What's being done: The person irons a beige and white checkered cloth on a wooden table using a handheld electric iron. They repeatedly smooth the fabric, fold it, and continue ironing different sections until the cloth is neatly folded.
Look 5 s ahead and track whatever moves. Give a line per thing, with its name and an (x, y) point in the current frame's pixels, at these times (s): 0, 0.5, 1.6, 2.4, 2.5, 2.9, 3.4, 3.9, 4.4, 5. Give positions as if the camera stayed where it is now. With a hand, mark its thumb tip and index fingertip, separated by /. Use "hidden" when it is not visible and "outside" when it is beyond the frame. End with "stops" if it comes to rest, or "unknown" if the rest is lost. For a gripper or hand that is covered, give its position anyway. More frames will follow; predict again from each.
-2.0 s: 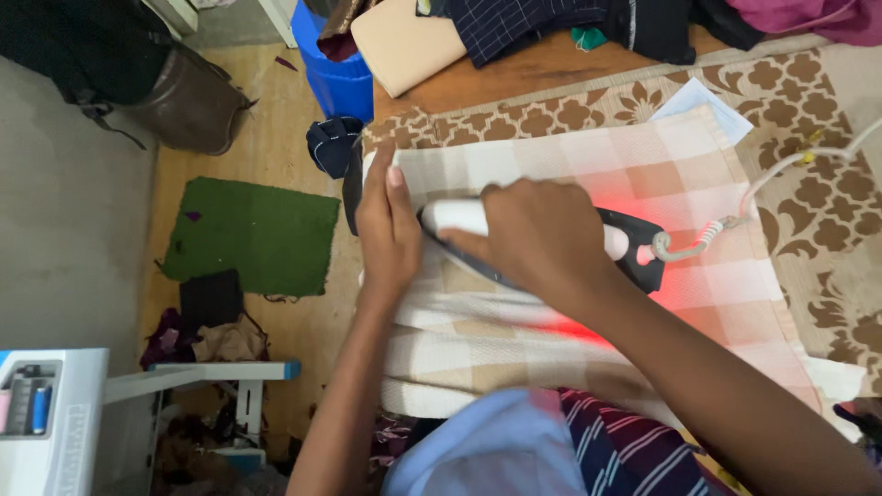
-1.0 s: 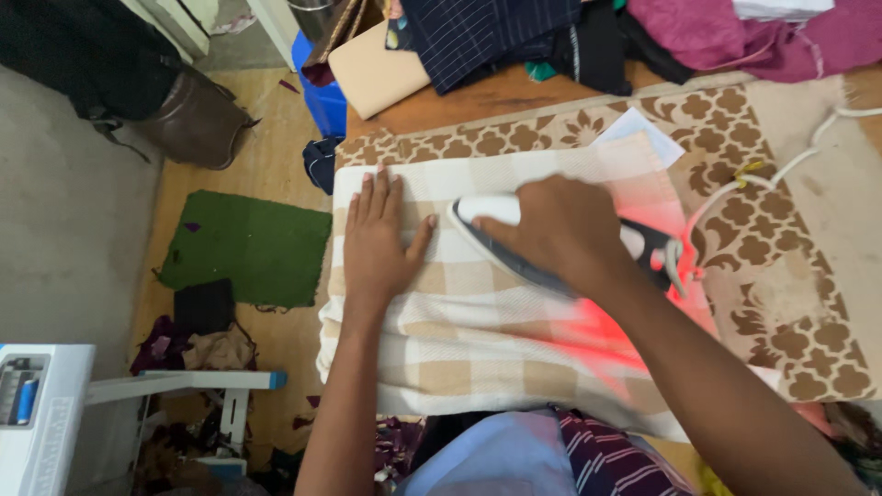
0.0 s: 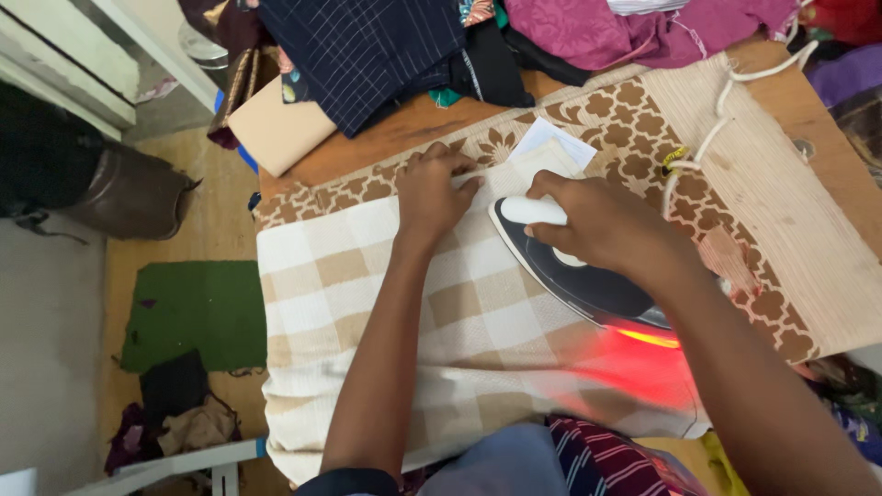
gray and white electric iron: (599, 269) (589, 266) (556, 262) (588, 303) (592, 306) (595, 308) (593, 306) (577, 287) (556, 255) (562, 262)
left hand: (477, 182)/(473, 169) (476, 172)/(469, 171) (478, 167)/(471, 165) (474, 175)/(469, 165) (475, 175)/(469, 164) (474, 175)/(467, 166) (473, 175)/(468, 164) (475, 171)/(469, 165) (472, 167)/(468, 164) (477, 161)/(469, 166)
right hand: (529, 234)/(534, 201) (527, 233)/(519, 200) (500, 207)/(503, 173) (524, 264)/(516, 216) (526, 270)/(518, 219) (560, 304)/(514, 223) (555, 303)/(512, 229) (520, 271)/(507, 212) (489, 225)/(521, 184) (536, 262)/(559, 232)

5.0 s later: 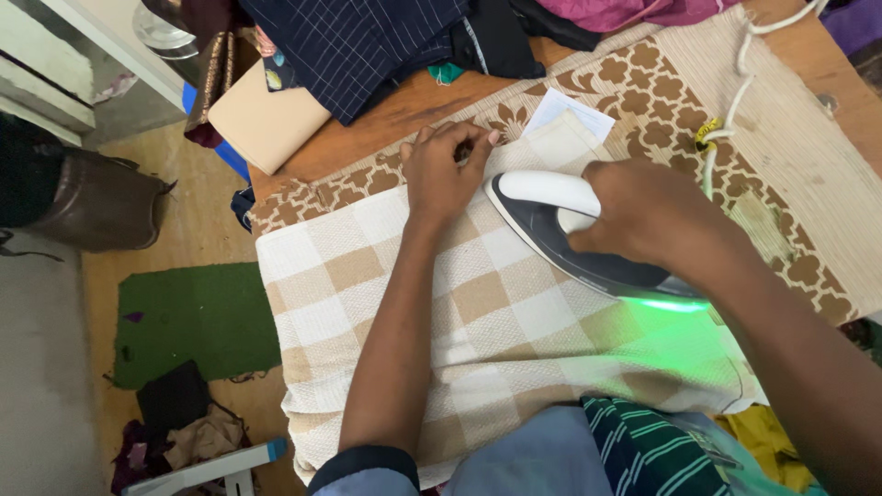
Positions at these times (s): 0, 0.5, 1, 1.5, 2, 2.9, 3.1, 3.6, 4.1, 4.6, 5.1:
gray and white electric iron: (599, 238) (613, 262) (632, 279) (642, 277) (643, 259) (635, 205) (639, 207) (638, 202) (645, 233) (665, 274) (655, 240)
left hand: (496, 138)/(487, 145) (499, 151)/(495, 147) (492, 153)/(490, 148) (494, 151)/(487, 147) (495, 151)/(485, 151) (489, 158)/(474, 155) (484, 157)/(475, 154) (481, 154)/(474, 153) (484, 151)/(474, 153) (482, 147)/(475, 146) (504, 265)/(489, 221)
right hand: (573, 241)/(593, 207) (581, 259)/(611, 230) (595, 282)/(624, 249) (585, 273)/(611, 235) (576, 234)/(539, 194) (590, 170)/(561, 123) (590, 172)/(563, 123) (591, 161)/(571, 108) (597, 190)/(582, 139) (623, 231)/(595, 176) (611, 202)/(586, 147)

